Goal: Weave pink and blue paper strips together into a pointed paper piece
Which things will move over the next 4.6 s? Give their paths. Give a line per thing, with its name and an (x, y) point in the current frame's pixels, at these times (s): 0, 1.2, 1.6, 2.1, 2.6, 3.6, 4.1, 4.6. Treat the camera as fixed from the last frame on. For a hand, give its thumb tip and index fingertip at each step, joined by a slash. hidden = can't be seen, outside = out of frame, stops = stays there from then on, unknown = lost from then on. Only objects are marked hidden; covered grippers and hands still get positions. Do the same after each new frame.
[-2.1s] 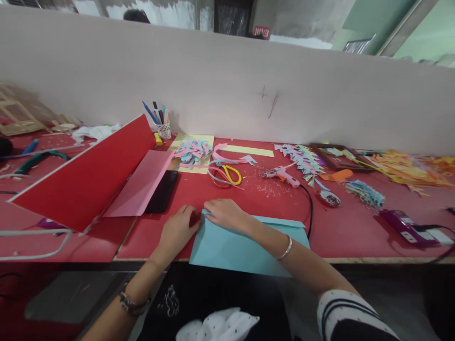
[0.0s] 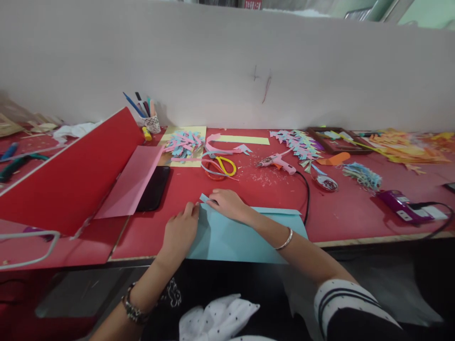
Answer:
light blue paper sheet: (242, 238) (240, 236) (239, 237) (237, 234) (235, 234) (229, 236) (223, 238) (222, 238)
light blue paper strip: (255, 209) (241, 206) (239, 206) (233, 204) (232, 200) (230, 199) (228, 199) (231, 190)
left hand: (191, 215)/(196, 206) (206, 225)/(207, 212) (205, 225)/(206, 212) (201, 225)/(202, 211) (198, 226)/(200, 213) (187, 229)/(191, 216) (179, 230)/(184, 217) (177, 231)/(183, 218)
right hand: (205, 202)/(210, 205) (211, 208)/(217, 207) (215, 202)/(223, 205) (222, 208)/(228, 207) (225, 200)/(232, 203) (228, 200)/(235, 204) (232, 207)/(237, 208) (235, 198)/(242, 202)

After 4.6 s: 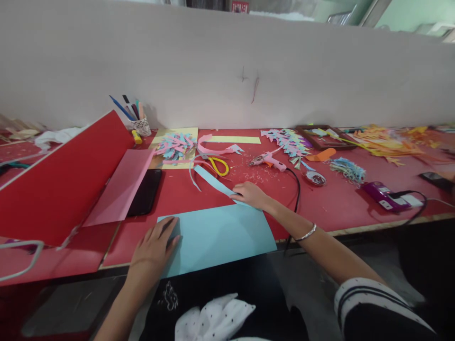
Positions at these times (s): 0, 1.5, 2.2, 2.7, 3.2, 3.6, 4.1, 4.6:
light blue paper sheet: (217, 238) (210, 240) (209, 239) (162, 194) (132, 192) (108, 191) stops
light blue paper strip: (225, 189) (222, 190) (230, 178) (224, 191) (221, 187) (215, 197) (233, 199) (227, 217)
left hand: (171, 234)/(177, 220) (167, 235)/(170, 222) (174, 264)/(180, 230) (118, 209)/(119, 196) unknown
right hand: (229, 198)/(236, 201) (240, 198)/(247, 203) (245, 188)/(253, 194) (250, 191)/(249, 192) (248, 194)/(247, 197) (237, 192)/(231, 193) (257, 192)/(247, 193) (229, 213)/(228, 217)

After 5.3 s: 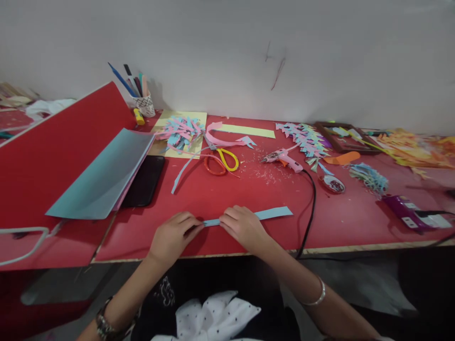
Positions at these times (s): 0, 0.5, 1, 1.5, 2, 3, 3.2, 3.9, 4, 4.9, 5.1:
light blue paper strip: (220, 222) (217, 223) (216, 222) (217, 222) (215, 221) (223, 218) (223, 218) (229, 217) stops
left hand: (205, 224)/(201, 227) (199, 221)/(191, 229) (199, 218)/(190, 228) (194, 225)/(195, 225) (197, 220)/(190, 229) (190, 238)/(203, 226) (204, 244)/(209, 226) (215, 251)/(211, 222) stops
right hand: (218, 223)/(222, 225) (217, 221)/(222, 222) (216, 219)/(220, 221) (213, 225)/(216, 223) (210, 223)/(216, 221) (210, 222)/(214, 220) (210, 222)/(215, 220) (231, 216)/(237, 217) (232, 216)/(238, 216) (261, 208)/(264, 213) (268, 206)/(270, 211)

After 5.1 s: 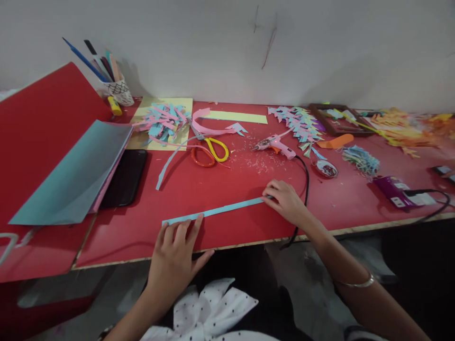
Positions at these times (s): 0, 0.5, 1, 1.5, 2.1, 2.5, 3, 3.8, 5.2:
light blue paper strip: (221, 209) (220, 210) (221, 209) (223, 208) (224, 207) (220, 203) (212, 213) (213, 212) (172, 240)
left hand: (208, 243)/(201, 216) (208, 243)/(200, 216) (206, 245)/(200, 216) (204, 244)/(200, 216) (198, 225)/(200, 215) (205, 208)/(202, 216) (211, 214)/(205, 222) (179, 217)/(170, 230) (215, 219)/(204, 236)
right hand: (260, 196)/(262, 201) (266, 193)/(268, 199) (265, 191)/(269, 199) (268, 188)/(274, 195) (243, 208)/(236, 201) (224, 203)/(223, 206) (213, 213)/(213, 219) (245, 204)/(253, 213) (226, 216)/(227, 213)

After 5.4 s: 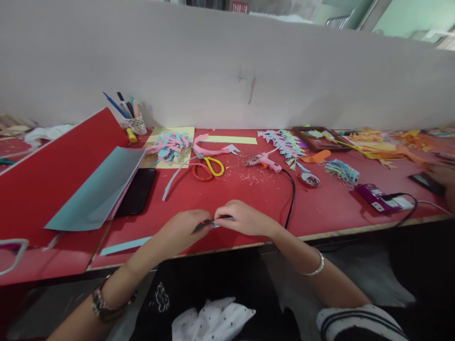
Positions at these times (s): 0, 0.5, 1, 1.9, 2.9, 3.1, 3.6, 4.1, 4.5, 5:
light blue paper strip: (167, 237) (175, 229) (193, 225) (202, 213) (210, 229) (207, 228) (196, 213) (193, 215) (197, 211) (201, 210)
left hand: (211, 224)/(207, 233) (199, 221)/(198, 228) (189, 221)/(190, 229) (161, 214)/(161, 222) (217, 188)/(211, 199) (217, 187)/(214, 196) (217, 193)/(211, 204) (219, 196)/(212, 209) (216, 202)/(207, 216) (209, 209)/(197, 225)
right hand: (214, 222)/(216, 228) (218, 217)/(225, 225) (231, 211)/(239, 218) (236, 207)/(234, 207) (212, 178)/(207, 182) (211, 176)/(211, 184) (215, 187)/(218, 196) (214, 193)/(217, 201) (228, 188)/(235, 200) (232, 193)/(228, 183)

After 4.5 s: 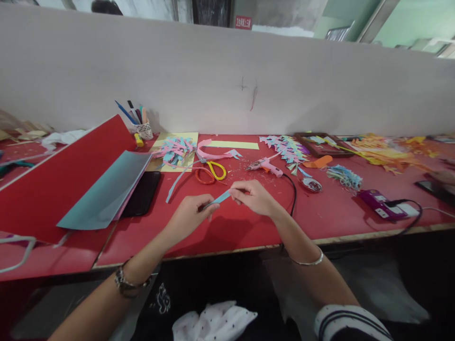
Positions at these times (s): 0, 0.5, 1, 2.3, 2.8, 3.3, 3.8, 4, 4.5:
light blue paper strip: (199, 212) (203, 212) (199, 216) (183, 237) (186, 237) (183, 235) (216, 200) (221, 191) (220, 190)
left hand: (217, 204)/(208, 218) (210, 211)/(199, 226) (205, 215)/(196, 228) (217, 229)/(213, 236) (219, 231)/(214, 238) (217, 221)/(211, 235) (217, 203)/(213, 209) (220, 193)/(214, 199) (221, 190)/(218, 197)
right hand: (229, 191)/(235, 203) (233, 195)/(229, 186) (227, 210)/(228, 215) (223, 230)/(225, 234) (235, 227)/(238, 232) (225, 224)/(220, 219) (222, 199)/(223, 204) (226, 193)/(225, 196) (224, 192)/(225, 195)

